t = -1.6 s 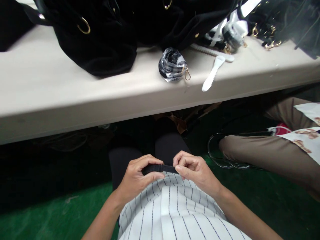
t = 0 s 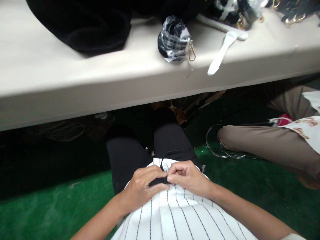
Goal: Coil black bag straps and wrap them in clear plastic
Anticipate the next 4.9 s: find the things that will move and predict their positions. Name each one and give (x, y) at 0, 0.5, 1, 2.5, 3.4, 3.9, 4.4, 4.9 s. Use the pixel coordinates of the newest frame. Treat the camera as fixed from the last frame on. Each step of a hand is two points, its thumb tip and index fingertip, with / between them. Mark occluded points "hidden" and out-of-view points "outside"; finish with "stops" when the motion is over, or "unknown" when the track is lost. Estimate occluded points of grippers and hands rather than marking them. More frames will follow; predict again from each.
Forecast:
black bag strap with gold buckle: (163, 179) (158, 182) (156, 182) (161, 178) (183, 155) (165, 160) (163, 149) (163, 156)
left hand: (167, 190)/(169, 177) (151, 184)/(152, 173) (151, 178)/(147, 177) (143, 176)/(141, 181) (172, 155)/(168, 160) (155, 163)/(153, 166) (135, 169)/(134, 168) (132, 164)/(141, 158)
right hand: (167, 179)/(170, 182) (166, 170)/(156, 170) (165, 187)/(160, 182) (161, 183)/(157, 177) (197, 155)/(197, 150) (171, 167)/(165, 159) (193, 150)/(186, 149) (193, 155)/(190, 156)

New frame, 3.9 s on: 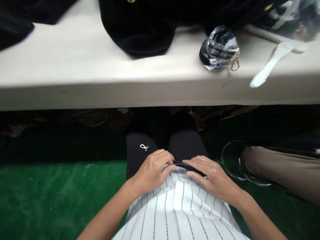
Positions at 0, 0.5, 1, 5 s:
black bag strap with gold buckle: (184, 166) (183, 154) (182, 161) hidden
left hand: (174, 166)/(172, 168) (153, 166)/(152, 165) (153, 161)/(160, 157) unknown
right hand: (189, 174)/(183, 164) (216, 163)/(207, 160) (216, 168)/(209, 168) unknown

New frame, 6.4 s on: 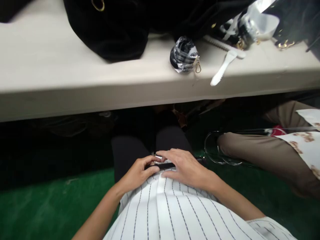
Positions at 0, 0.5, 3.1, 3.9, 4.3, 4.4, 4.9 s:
black bag strap with gold buckle: (166, 165) (175, 161) (166, 159) (169, 160) (171, 152) (170, 146) (162, 143)
left hand: (158, 167)/(161, 163) (154, 164)/(154, 163) (166, 165)/(169, 160) (162, 163)/(163, 157) (150, 155)/(149, 151) (146, 151)/(144, 146) (133, 154)/(133, 148)
right hand: (162, 172)/(156, 156) (190, 171)/(181, 156) (187, 152)/(187, 159) (176, 152)/(170, 160) (183, 139)/(172, 143) (185, 136)/(174, 140) (200, 127)/(196, 125)

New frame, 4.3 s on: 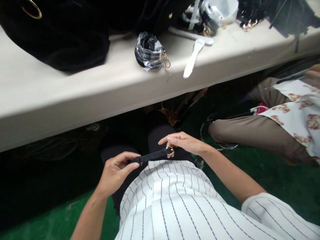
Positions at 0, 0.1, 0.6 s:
black bag strap with gold buckle: (159, 154) (157, 149) (149, 147)
left hand: (139, 163)/(138, 158) (133, 160)/(131, 154) (121, 166)/(122, 159)
right hand: (168, 138)/(159, 144) (169, 135)/(161, 141) (183, 123)/(180, 121)

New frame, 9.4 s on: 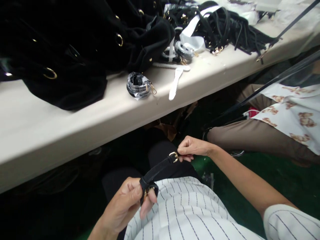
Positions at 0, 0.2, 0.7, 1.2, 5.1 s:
black bag strap with gold buckle: (160, 167) (148, 159) (131, 152) (129, 148) hidden
left hand: (144, 185)/(157, 200) (132, 173)/(148, 179) (103, 174)/(118, 172) (104, 150)/(117, 141) unknown
right hand: (177, 152)/(181, 160) (165, 153)/(164, 163) (156, 157)/(149, 142) (147, 159)/(144, 166) (277, 57)/(293, 70)

